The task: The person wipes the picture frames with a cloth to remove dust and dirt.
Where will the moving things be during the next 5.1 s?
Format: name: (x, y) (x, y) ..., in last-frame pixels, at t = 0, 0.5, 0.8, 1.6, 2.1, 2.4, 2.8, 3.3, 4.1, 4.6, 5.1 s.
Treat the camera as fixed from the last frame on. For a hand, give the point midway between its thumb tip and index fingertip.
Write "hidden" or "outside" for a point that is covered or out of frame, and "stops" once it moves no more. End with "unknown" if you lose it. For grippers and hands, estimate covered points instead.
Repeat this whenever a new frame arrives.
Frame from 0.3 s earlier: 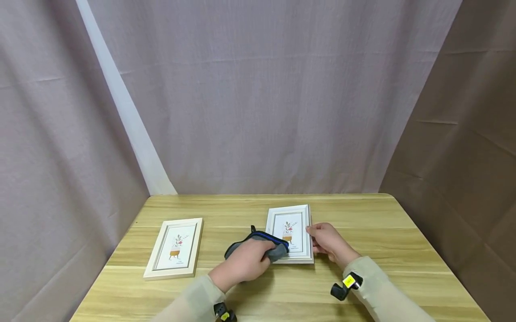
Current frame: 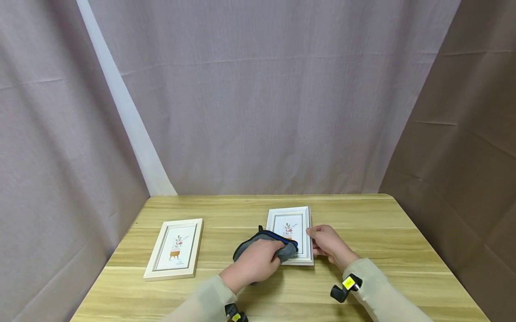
white picture frame: (289, 235) (289, 236) (289, 236) (289, 236) (289, 236) (289, 236) (289, 235) (290, 238) (292, 235) (300, 233) (317, 233)
gray and blue cloth: (265, 249) (278, 248) (284, 250) (267, 247) (255, 248) (257, 249) (261, 249) (274, 248) (273, 242) (263, 239) (257, 241)
left hand: (290, 252) (304, 253) (310, 254) (289, 252) (278, 254) (279, 255) (283, 257) (295, 261) (288, 256) (274, 250) (263, 252)
right hand: (314, 232) (314, 232) (314, 233) (313, 233) (314, 232) (314, 231) (315, 232) (315, 234) (318, 232) (328, 230) (345, 228)

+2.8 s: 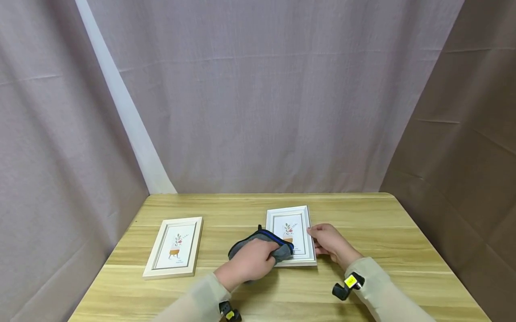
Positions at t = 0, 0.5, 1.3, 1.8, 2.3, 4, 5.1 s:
white picture frame: (289, 234) (290, 237) (292, 234) (300, 232) (317, 232) (387, 239) (388, 239)
gray and blue cloth: (260, 248) (274, 247) (273, 241) (263, 238) (257, 240) stops
left hand: (283, 256) (295, 260) (288, 255) (274, 249) (263, 251) (267, 255) (267, 256)
right hand: (315, 231) (315, 233) (319, 231) (328, 229) (346, 228) (422, 238) (421, 243)

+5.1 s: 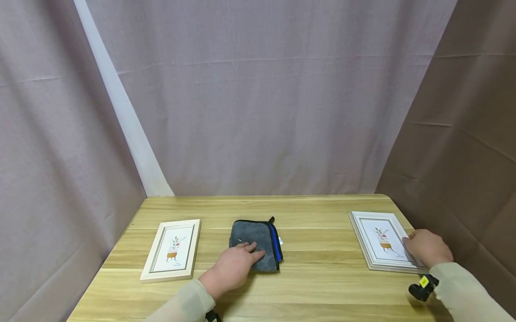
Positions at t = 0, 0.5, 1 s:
right hand: (416, 243) (411, 231) unknown

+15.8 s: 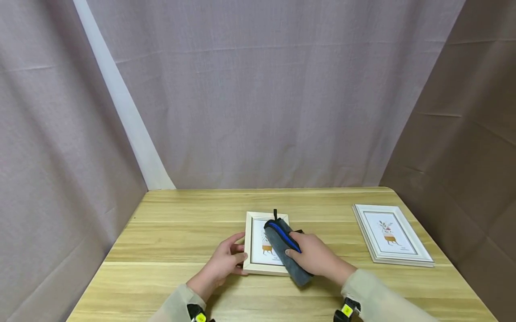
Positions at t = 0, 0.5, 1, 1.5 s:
gray and blue cloth: (287, 250) (288, 250) (286, 236) hidden
right hand: (295, 241) (297, 240) (295, 225) unknown

